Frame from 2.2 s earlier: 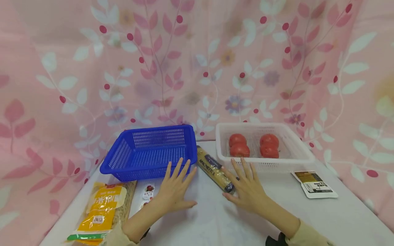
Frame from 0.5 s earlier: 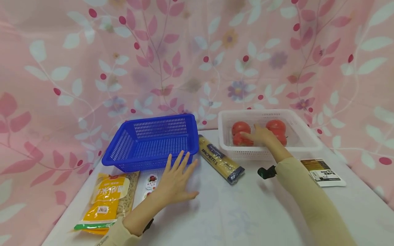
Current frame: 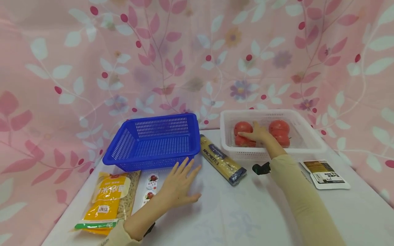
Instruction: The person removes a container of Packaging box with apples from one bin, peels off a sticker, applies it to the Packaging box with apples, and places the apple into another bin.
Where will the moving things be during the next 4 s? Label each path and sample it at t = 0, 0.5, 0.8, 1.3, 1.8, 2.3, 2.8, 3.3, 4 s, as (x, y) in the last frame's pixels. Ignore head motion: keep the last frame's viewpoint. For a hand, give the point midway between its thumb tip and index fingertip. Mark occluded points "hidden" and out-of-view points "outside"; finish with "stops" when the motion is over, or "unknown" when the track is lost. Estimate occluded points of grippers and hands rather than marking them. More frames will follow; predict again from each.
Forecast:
clear plastic box of red fruit: (244, 135) (244, 134) (244, 134) (248, 134) (247, 134) (246, 134) (246, 127) (241, 124) (226, 136)
left hand: (200, 181) (217, 173) (237, 152) (245, 129) (242, 128) (243, 129) (244, 121) (238, 118) (219, 139)
right hand: (246, 126) (244, 129) (245, 129) (248, 129) (247, 129) (247, 128) (249, 120) (248, 118) (232, 133)

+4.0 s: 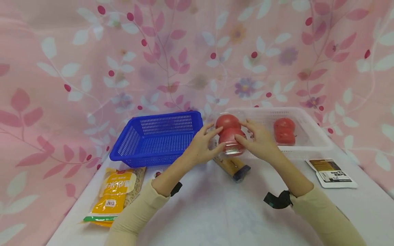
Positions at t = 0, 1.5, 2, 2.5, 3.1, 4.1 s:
clear plastic box of red fruit: (230, 134) (212, 195) (211, 195) (212, 195) (214, 200) (214, 200)
white sticker with apple picture: (157, 175) (157, 175) (157, 175) (157, 175) (157, 175) (166, 180)
sticker backing strip with label: (155, 178) (155, 178) (155, 178) (155, 178) (156, 188) (163, 187)
left hand: (223, 137) (205, 212) (205, 212) (199, 209) (156, 199) (159, 200)
right hand: (236, 131) (220, 202) (220, 202) (221, 201) (220, 202) (218, 202)

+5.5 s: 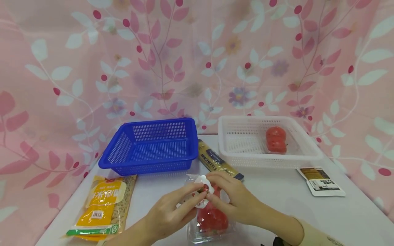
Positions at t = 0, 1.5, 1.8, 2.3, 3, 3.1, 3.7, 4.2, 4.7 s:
white sticker with apple picture: (205, 187) (208, 182) (208, 181) (206, 185) (209, 170) (206, 172) (210, 179) (215, 181) (208, 188)
sticker backing strip with label: (200, 191) (205, 193) (204, 194) (197, 208) (166, 211) (164, 203) (161, 198) (156, 207) (156, 200)
left hand: (200, 204) (203, 208) (199, 202) (194, 201) (166, 192) (163, 191) (157, 195) (157, 201) (179, 192)
right hand: (203, 190) (207, 198) (207, 199) (207, 199) (216, 184) (216, 184) (216, 190) (216, 195) (212, 199)

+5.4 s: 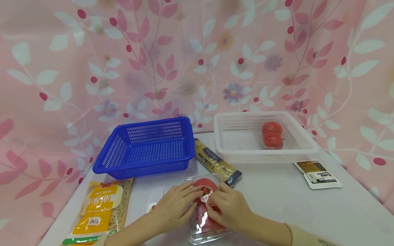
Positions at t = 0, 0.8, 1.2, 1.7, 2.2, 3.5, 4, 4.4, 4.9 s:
left hand: (199, 200) (206, 198) (209, 198) (203, 196) (193, 194) (200, 217) (191, 207) (193, 208) (195, 210)
right hand: (208, 206) (205, 209) (203, 214) (203, 219) (208, 220) (213, 205) (218, 202) (214, 205) (211, 208)

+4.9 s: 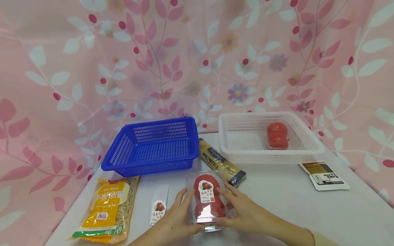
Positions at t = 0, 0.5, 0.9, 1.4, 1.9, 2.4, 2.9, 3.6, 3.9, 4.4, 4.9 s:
clear plastic box of red fruit: (208, 200) (206, 197) (197, 182) (177, 158) (165, 136) (154, 139) (144, 149) stops
white sticker with apple picture: (206, 191) (204, 187) (195, 171) (176, 147) (162, 126) (151, 131) (142, 143) stops
left hand: (198, 208) (197, 206) (190, 193) (169, 166) (153, 142) (144, 144) (135, 155) (135, 156) (136, 155) (136, 150) (178, 144)
right hand: (214, 206) (213, 203) (205, 186) (185, 163) (168, 138) (156, 140) (147, 152) (147, 152) (153, 153) (177, 159) (213, 146)

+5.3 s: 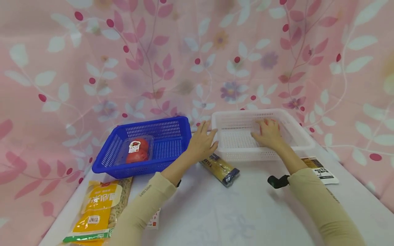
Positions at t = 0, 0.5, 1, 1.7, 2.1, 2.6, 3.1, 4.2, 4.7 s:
clear plastic box of red fruit: (270, 131) (270, 133) (267, 133) (264, 134) (262, 134) (262, 133) (262, 123) (230, 142) (215, 175)
left hand: (215, 135) (256, 135) (267, 134) (263, 136) (261, 137) (262, 135) (259, 125) (225, 159) (209, 198)
right hand: (253, 128) (273, 129) (267, 135) (264, 136) (263, 136) (263, 134) (265, 123) (240, 151) (225, 186)

